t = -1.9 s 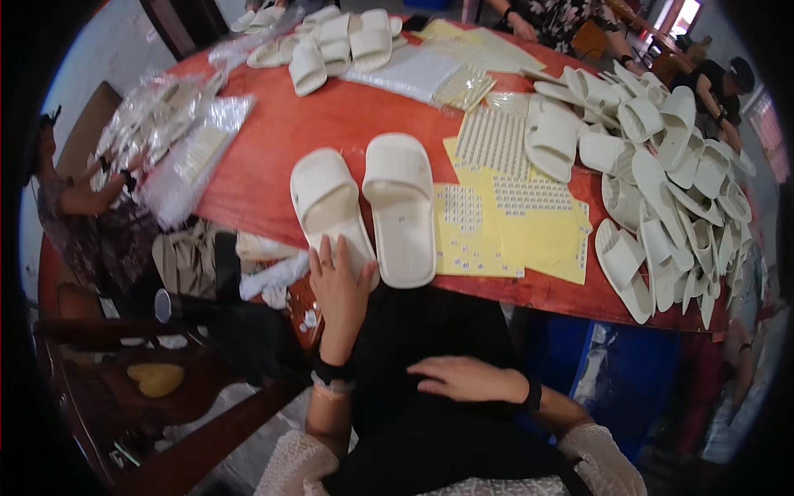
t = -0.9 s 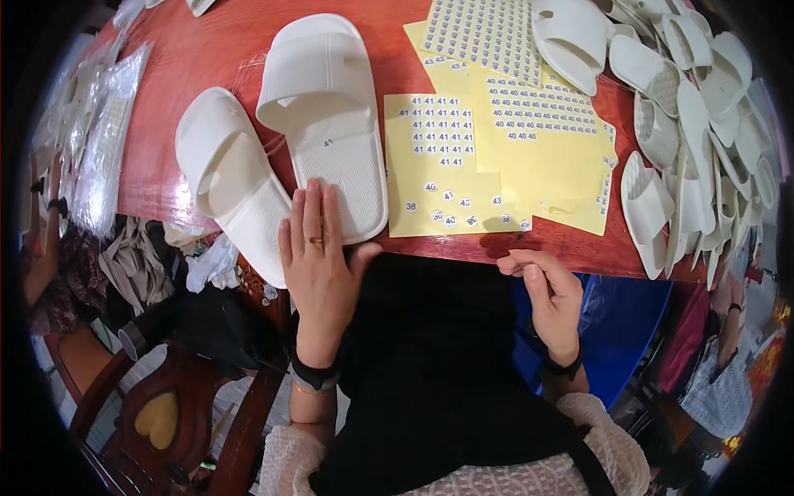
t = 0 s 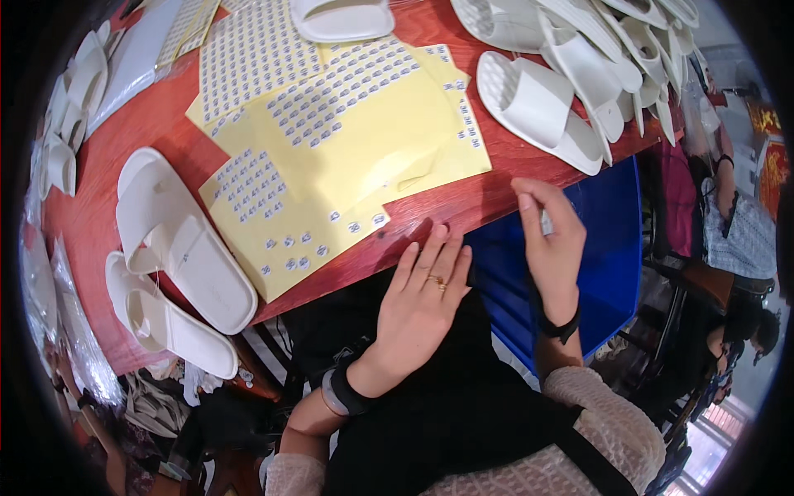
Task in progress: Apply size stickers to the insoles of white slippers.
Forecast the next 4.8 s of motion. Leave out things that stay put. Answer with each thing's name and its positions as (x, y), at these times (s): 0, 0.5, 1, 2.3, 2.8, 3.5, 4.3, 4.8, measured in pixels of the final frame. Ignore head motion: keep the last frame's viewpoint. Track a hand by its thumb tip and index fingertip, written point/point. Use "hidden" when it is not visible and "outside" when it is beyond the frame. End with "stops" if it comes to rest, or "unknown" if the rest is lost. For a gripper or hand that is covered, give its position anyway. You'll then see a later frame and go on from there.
small round size sticker: (334, 217) (334, 217) (334, 217) (347, 211) hidden hidden (381, 248) (341, 296)
left hand: (460, 291)/(464, 249) (444, 300)/(443, 250) outside (369, 284)/(330, 246) (357, 284)/(329, 254) (355, 282)/(319, 258) (328, 283)/(298, 258) (298, 282)/(262, 251)
right hand: (525, 196)/(521, 182) (485, 173)/(479, 158) (438, 187)/(434, 172) (358, 211)/(355, 201) (348, 220)/(350, 210) (348, 215)/(355, 205) (382, 244)/(389, 238) (350, 287)/(351, 281)

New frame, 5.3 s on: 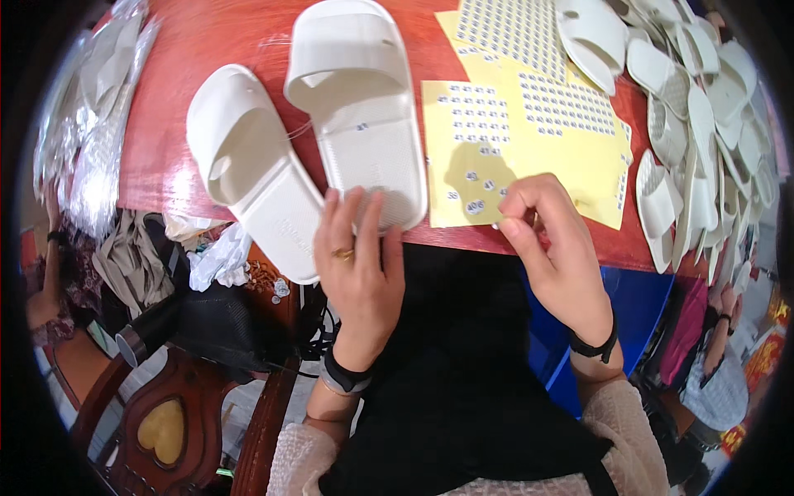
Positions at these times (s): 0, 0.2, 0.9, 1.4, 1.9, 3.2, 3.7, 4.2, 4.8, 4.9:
white slipper with ribbed insole, right foot: (357, 114) (357, 114) (357, 114) (360, 117) (336, 98) hidden hidden hidden hidden hidden
small round size sticker: (496, 226) (390, 166) (372, 134) hidden hidden hidden hidden hidden hidden hidden
left hand: (384, 230)/(377, 199) (400, 236)/(384, 206) (412, 225)/(388, 186) (331, 247)/(278, 236) (286, 237)/(283, 219) (465, 130)/(453, 125) unknown
right hand: (501, 222)/(511, 217) (406, 166)/(417, 158) (380, 133)/(397, 126) (403, 175)/(442, 142) (348, 179)/(367, 152) (768, 217)/(761, 207) (594, 273)/(578, 255) (609, 227)/(607, 217) (605, 235)/(602, 227) (604, 235)/(602, 227)

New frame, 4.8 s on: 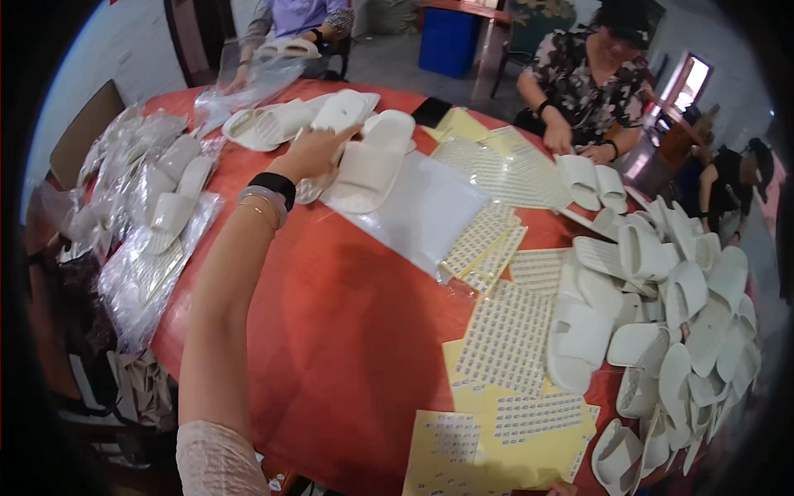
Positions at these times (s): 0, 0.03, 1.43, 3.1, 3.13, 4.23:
white slipper with quilted toe, left foot: (371, 161) (374, 162) (291, 455) (296, 422) stops
white slipper with quilted toe, right foot: hidden hidden (380, 431) (361, 417) (360, 418) (367, 433)
white slipper with bumpy insole: (333, 126) (338, 125) (315, 159) stops
left hand: (327, 169)/(346, 133) (333, 170)/(356, 135) (309, 475)/(317, 435) (333, 487)/(315, 464) (335, 486)/(314, 463) (375, 490)/(374, 465)
right hand: (556, 490)/(555, 484) (555, 490)/(555, 484) (406, 465)/(426, 438) (357, 486)/(367, 459) (357, 488)/(365, 461) outside/(386, 473)

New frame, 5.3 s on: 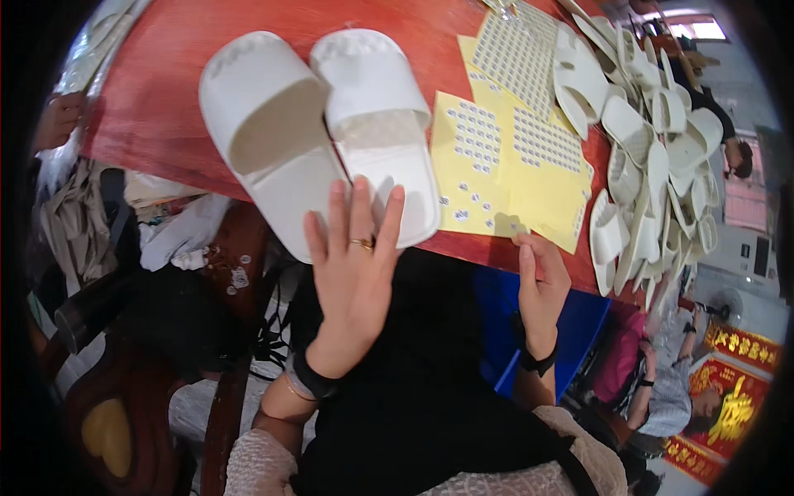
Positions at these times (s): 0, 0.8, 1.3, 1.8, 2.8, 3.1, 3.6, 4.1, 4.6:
small round size sticker: hidden (482, 224) (482, 224) (484, 228) (510, 256) (500, 265) (471, 266) (443, 269) (397, 187)
left hand: (389, 249)/(386, 193) (410, 276)/(434, 223) (475, 293)/(494, 242) (464, 285)/(479, 241) (502, 282)/(496, 257) (489, 274)/(487, 263) (459, 270)/(456, 266) (431, 279)/(434, 256) (385, 252)/(383, 212)
right hand: (522, 247)/(518, 238) (527, 240)/(531, 230) (521, 237)/(527, 231) (493, 233)/(498, 224) (513, 262)/(507, 255) (506, 273)/(499, 264) (492, 276)/(493, 263) (451, 272)/(460, 270) (401, 188)/(407, 188)

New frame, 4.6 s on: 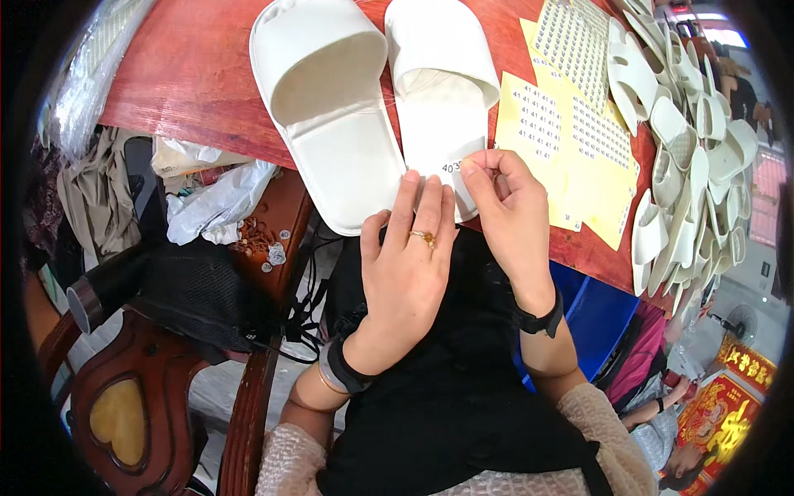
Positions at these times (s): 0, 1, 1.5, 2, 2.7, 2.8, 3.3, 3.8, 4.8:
white slipper with quilted toe, left foot: (329, 112) (329, 112) (329, 112) (381, 108) (470, 111) (546, 148) (760, 255) hidden hidden
white slipper with quilted toe, right foot: (442, 99) (442, 99) (442, 99) (429, 95) (519, 99) (587, 145) (762, 277) hidden hidden
left hand: (440, 234)/(444, 191) (444, 230)/(445, 177) (423, 225)/(414, 179) unknown
right hand: (464, 168)/(468, 169) (461, 164)/(467, 163) (421, 151)/(426, 147) (409, 172)/(461, 141) (552, 246)/(529, 171) (585, 266)/(570, 212) (745, 300)/(747, 288) (661, 259)/(663, 233) (512, 218)/(500, 210)

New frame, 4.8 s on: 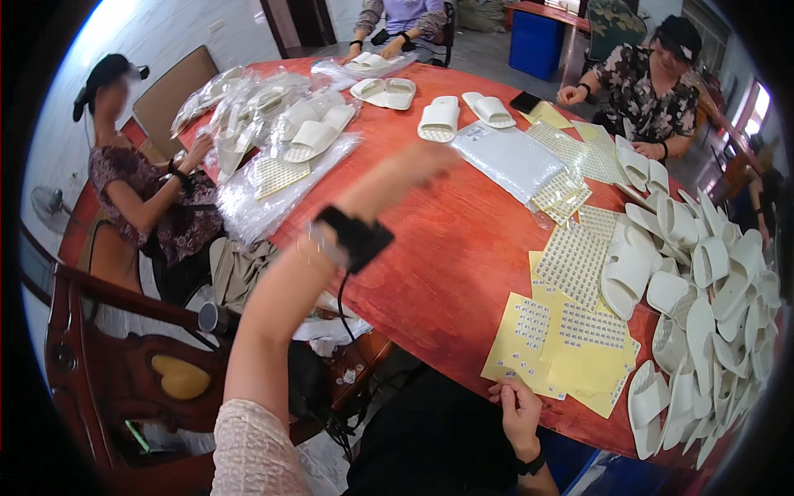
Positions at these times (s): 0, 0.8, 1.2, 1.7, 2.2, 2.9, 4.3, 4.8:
white slipper with bumpy insole: (439, 118) (439, 118) (460, 116) (449, 74) (495, 41) (660, 410) (456, 381) (374, 309)
white slipper with bumpy insole: (489, 109) (489, 109) (489, 109) (485, 112) (518, 223) outside (546, 383) (420, 280)
left hand: (457, 164)/(452, 158) (441, 122)/(439, 135) (455, 130)/(451, 140) (432, 76)/(442, 77) (385, 77)/(415, 69) (575, 403)/(602, 352) (450, 396)/(450, 374) (365, 322)/(335, 286)
right hand: (505, 387)/(498, 382) (492, 402)/(490, 394) (482, 407)/(483, 397) (491, 399)/(488, 394) (541, 416)/(576, 384) outside/(642, 482) (514, 422)/(489, 449) (413, 328)/(412, 319)

